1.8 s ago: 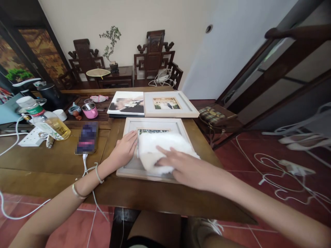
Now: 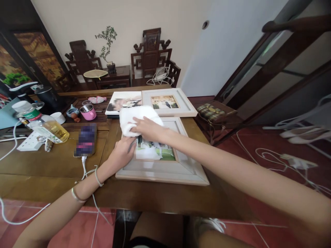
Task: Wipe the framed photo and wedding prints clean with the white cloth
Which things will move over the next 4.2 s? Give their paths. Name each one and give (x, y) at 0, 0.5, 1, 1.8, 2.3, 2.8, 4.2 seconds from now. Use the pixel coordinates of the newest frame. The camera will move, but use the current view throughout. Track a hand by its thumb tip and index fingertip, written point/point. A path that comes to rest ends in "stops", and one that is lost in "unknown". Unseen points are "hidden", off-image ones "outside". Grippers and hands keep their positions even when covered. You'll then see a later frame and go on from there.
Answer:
white cloth: (140, 120) (188, 121) (192, 157) (192, 175) (177, 122) (186, 182) (175, 125)
right hand: (145, 130)/(131, 132) (196, 132)/(175, 136) (209, 175)/(180, 172) (208, 194)/(176, 197) (177, 135)/(160, 128) (205, 204)/(171, 206) (181, 138)/(157, 136)

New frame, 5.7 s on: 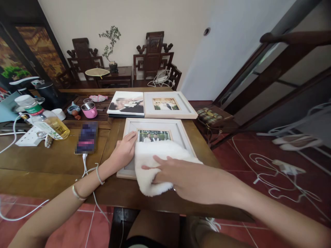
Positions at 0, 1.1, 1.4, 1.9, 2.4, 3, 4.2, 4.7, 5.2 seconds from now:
white cloth: (163, 165) (210, 139) (144, 115) (195, 114) (186, 145) (181, 124) (159, 154) (192, 148) (191, 153)
left hand: (135, 143)/(140, 135) (139, 146)/(142, 137) (138, 144)/(143, 139) (138, 145)/(142, 137) (138, 144)/(143, 136) (138, 145)/(143, 138) (134, 142)/(139, 132) (134, 141)/(133, 126) (131, 135)/(135, 139)
right hand: (180, 179)/(151, 186) (219, 134)/(194, 140) (151, 129)/(134, 128) (194, 123)/(178, 123) (197, 161)/(173, 160) (182, 139)/(166, 132) (175, 172)/(149, 176) (217, 173)/(191, 167) (211, 180)/(190, 176)

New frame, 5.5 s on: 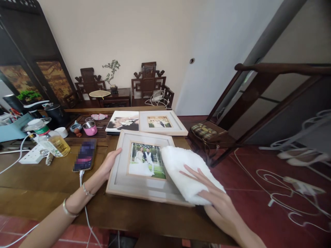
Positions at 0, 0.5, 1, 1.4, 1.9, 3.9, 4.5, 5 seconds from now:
white cloth: (190, 174) (193, 196) (196, 199) (196, 199) (196, 199) (188, 177) (197, 171) (206, 163)
framed garden wedding photo: (147, 161) (151, 140) (156, 119) (161, 113) (162, 117) stops
close-up wedding couple print: (124, 121) (124, 121) (124, 121) (124, 121) (124, 121) (123, 122) (109, 133) (141, 186)
right hand: (201, 196)/(187, 197) (208, 227)/(197, 232) (191, 121)/(182, 129) (184, 119)/(186, 122) unknown

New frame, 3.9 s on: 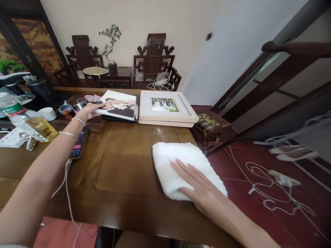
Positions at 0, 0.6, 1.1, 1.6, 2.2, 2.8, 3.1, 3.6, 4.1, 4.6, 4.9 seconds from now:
white cloth: (185, 169) (197, 164) (209, 159) (185, 160) (177, 157) (169, 155) (167, 142) (168, 158) (167, 136) (171, 159) (164, 135)
close-up wedding couple print: (118, 105) (90, 123) (134, 205) (153, 191) (154, 163) (147, 160) (148, 158) (141, 153) (141, 157) (139, 159) (143, 159)
left hand: (108, 105)/(104, 106) (58, 122)/(57, 121) (101, 174)/(94, 170) (126, 159)/(119, 153) (127, 138)/(123, 134) (129, 143)/(121, 126) (129, 153)/(128, 135) (128, 151)/(129, 137) (126, 150)/(127, 137) (123, 148)/(125, 137) (123, 147)/(125, 137)

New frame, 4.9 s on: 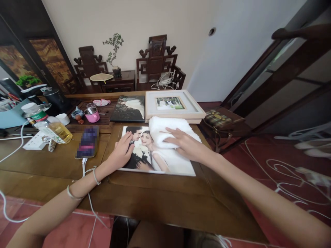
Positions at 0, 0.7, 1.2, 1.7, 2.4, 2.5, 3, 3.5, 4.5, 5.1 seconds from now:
white cloth: (172, 132) (177, 142) (188, 172) (171, 132) (175, 151) (171, 137) (184, 174) (175, 133) (171, 133) (180, 175)
right hand: (184, 147)/(162, 145) (190, 157)/(165, 153) (204, 192)/(178, 195) (181, 144)/(161, 140) (192, 167)/(165, 165) (183, 151)/(161, 148) (198, 194)/(172, 196) (186, 147)/(165, 143) (183, 143)/(161, 141) (197, 196)/(168, 196)

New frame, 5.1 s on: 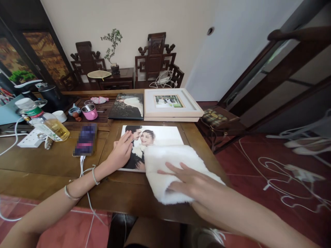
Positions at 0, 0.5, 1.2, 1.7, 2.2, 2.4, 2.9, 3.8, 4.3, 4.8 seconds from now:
white cloth: (178, 172) (161, 130) (157, 131) (167, 172) (156, 140) (150, 157) (165, 142) (181, 137) (186, 162) (178, 134)
close-up wedding couple print: (152, 146) (154, 150) (154, 151) (153, 145) (151, 153) (156, 141) (153, 151) (154, 148) stops
left hand: (131, 144)/(135, 136) (131, 144)/(134, 134) (130, 144)/(135, 135) (130, 144)/(135, 135) (130, 141)/(135, 133) (129, 137)/(133, 130) (134, 144)/(138, 137) stops
right hand: (196, 192)/(167, 193) (160, 145)/(146, 142) (156, 147)/(142, 142) (179, 197)/(152, 195) (157, 158)/(141, 152) (158, 181)/(139, 181) (168, 153)/(155, 152) (183, 144)/(171, 142) (199, 183)/(178, 178) (181, 143)/(166, 139)

